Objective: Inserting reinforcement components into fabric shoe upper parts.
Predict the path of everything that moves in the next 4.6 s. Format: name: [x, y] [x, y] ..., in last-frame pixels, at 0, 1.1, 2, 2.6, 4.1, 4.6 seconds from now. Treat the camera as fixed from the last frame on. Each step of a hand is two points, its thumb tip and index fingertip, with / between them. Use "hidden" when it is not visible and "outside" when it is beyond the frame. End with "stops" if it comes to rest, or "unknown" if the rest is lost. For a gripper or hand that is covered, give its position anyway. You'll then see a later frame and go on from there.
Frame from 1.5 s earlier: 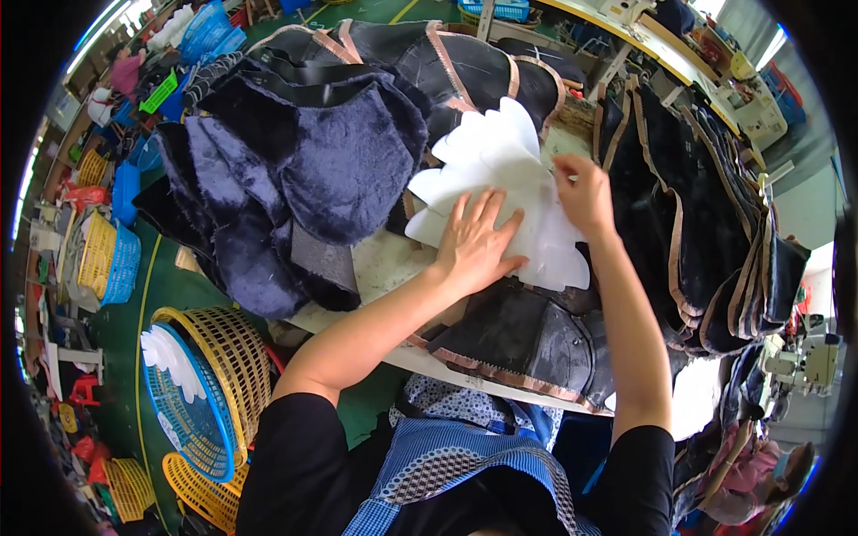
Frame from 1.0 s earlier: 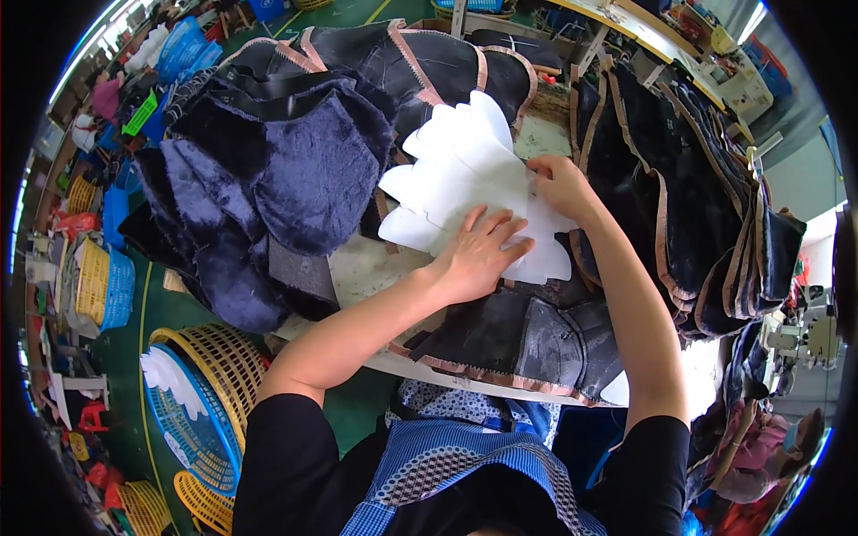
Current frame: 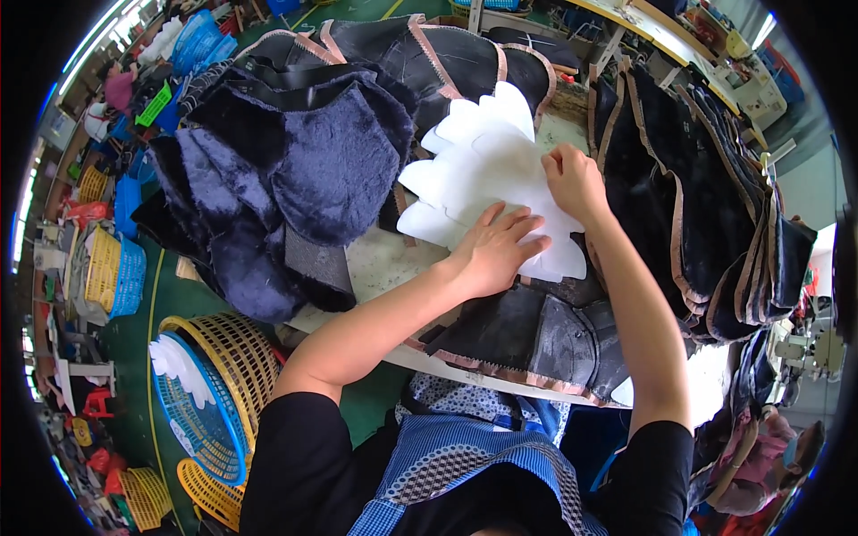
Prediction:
white notched reinforcement piece: [534, 201] [513, 418] [535, 349] [536, 335] [533, 365] [530, 355]
left hand: [511, 260]/[545, 241] [491, 390]/[468, 405] [492, 374]/[510, 336] [518, 358]/[542, 314] [512, 383]/[522, 362] [292, 141]/[297, 117]
right hand: [543, 160]/[552, 164] [560, 403]/[552, 410] [560, 367]/[569, 343] [536, 367]/[551, 326] [545, 391]/[545, 365] [547, 353]/[544, 337]

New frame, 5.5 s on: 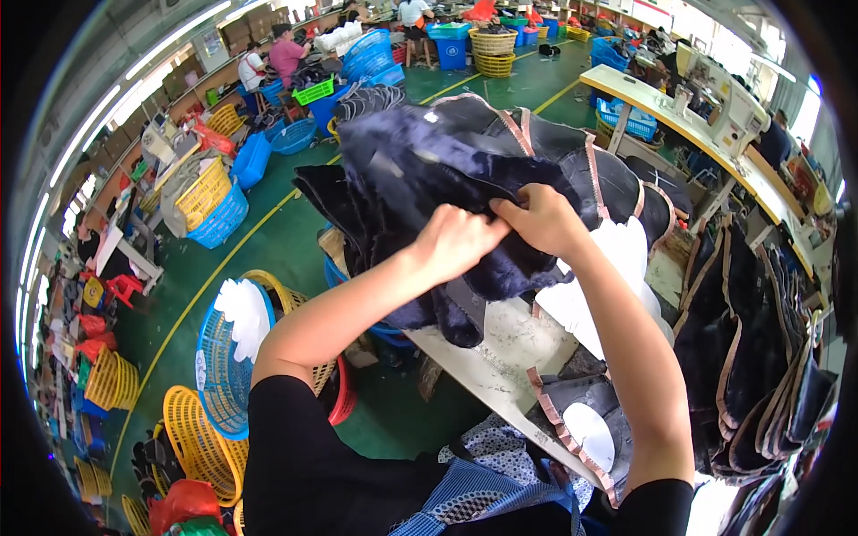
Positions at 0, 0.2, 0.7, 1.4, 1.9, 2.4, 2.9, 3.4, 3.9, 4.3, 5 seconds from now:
navy plush lining with printed black band: [436, 188] [445, 243] [435, 475] [563, 447] [660, 401] [610, 334] [653, 503] [637, 501] [621, 447] [587, 438] [592, 431]
navy plush lining with grey backing: [516, 221] [518, 219] [520, 225] [499, 226] stops
left hand: [478, 239]/[489, 227] [480, 307]/[489, 300] [399, 481]/[410, 464] [520, 406]/[527, 378] [674, 238]/[637, 252] [658, 166]/[643, 208] [675, 463]/[668, 449] [639, 483]/[635, 467] [620, 391]/[594, 381] [581, 396]/[567, 391] [585, 391]/[575, 384]
right hand: [504, 202]/[516, 208] [530, 182]/[538, 178] [545, 166]/[555, 168] [638, 447]/[652, 437] [710, 435]/[700, 447] [576, 431]/[593, 458] [711, 530]/[704, 527] [678, 521]/[695, 515] [662, 442]/[665, 443] [625, 436]/[629, 437] [622, 420]/[635, 412]

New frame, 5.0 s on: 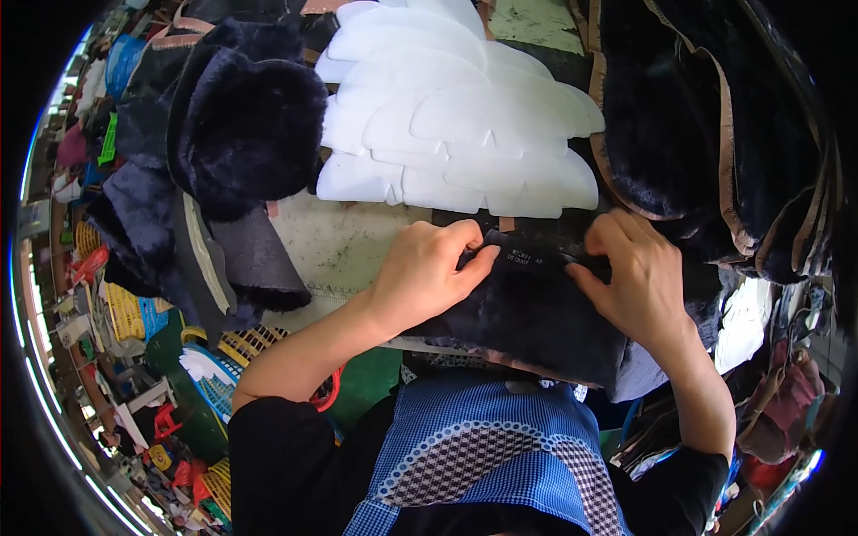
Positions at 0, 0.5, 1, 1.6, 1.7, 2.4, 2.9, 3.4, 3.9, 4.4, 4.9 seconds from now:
black shoe upper with tan trim: [690, 288] [668, 325] [584, 309] [583, 313] [582, 312] [600, 314] [603, 334] [601, 351] [628, 359] [595, 329] [682, 226]
navy plush lining with printed black band: [530, 308] [506, 348] [515, 354] [532, 351] [533, 350] [575, 356] [561, 362] [570, 370] [599, 381] [611, 301] [661, 147]
left hand: [491, 252]/[471, 250] [489, 299]/[469, 302] [494, 302]/[492, 286] [476, 305]/[509, 299] [475, 308]/[504, 298] [544, 334]/[584, 304] [622, 320]/[641, 283] [628, 353]/[653, 329] [664, 365]/[652, 351] [560, 253]/[584, 255] [530, 249]/[575, 234]
right hand: [573, 268]/[588, 247] [540, 311]/[545, 294] [572, 327]/[591, 294] [591, 310]/[607, 298] [587, 307]/[606, 296] [634, 305]/[650, 302] [654, 337]/[671, 326] [666, 350]/[682, 352] [690, 355]/[695, 336] [619, 389]/[637, 385] [685, 345]/[700, 343]

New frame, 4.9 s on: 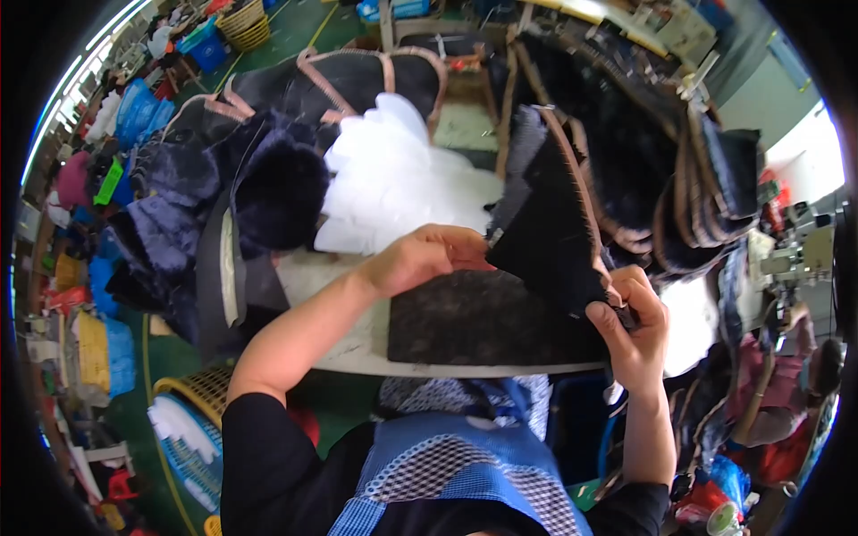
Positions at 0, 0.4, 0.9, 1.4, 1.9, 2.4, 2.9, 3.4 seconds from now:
black shoe upper with tan trim: [556, 234] [634, 244] [627, 260] [633, 264] [595, 253] [511, 322] [502, 347] [491, 335]
navy plush lining with printed black band: [526, 188] [593, 270] [587, 284] [595, 295] [564, 274] [548, 330] [528, 319] [528, 308]
left hand: [456, 273]/[485, 260] [579, 267]/[591, 257] [636, 229]/[622, 226] [648, 250]/[629, 256] [617, 179]/[608, 189] [471, 314]/[493, 294] [482, 350]/[521, 341] [477, 333]/[510, 333]
right hand: [583, 311]/[599, 310] [646, 297]/[648, 306] [636, 312]/[642, 312] [651, 309]/[650, 282] [604, 301]/[631, 268] [429, 359]/[440, 339] [599, 341]/[596, 342] [591, 332]/[590, 328]

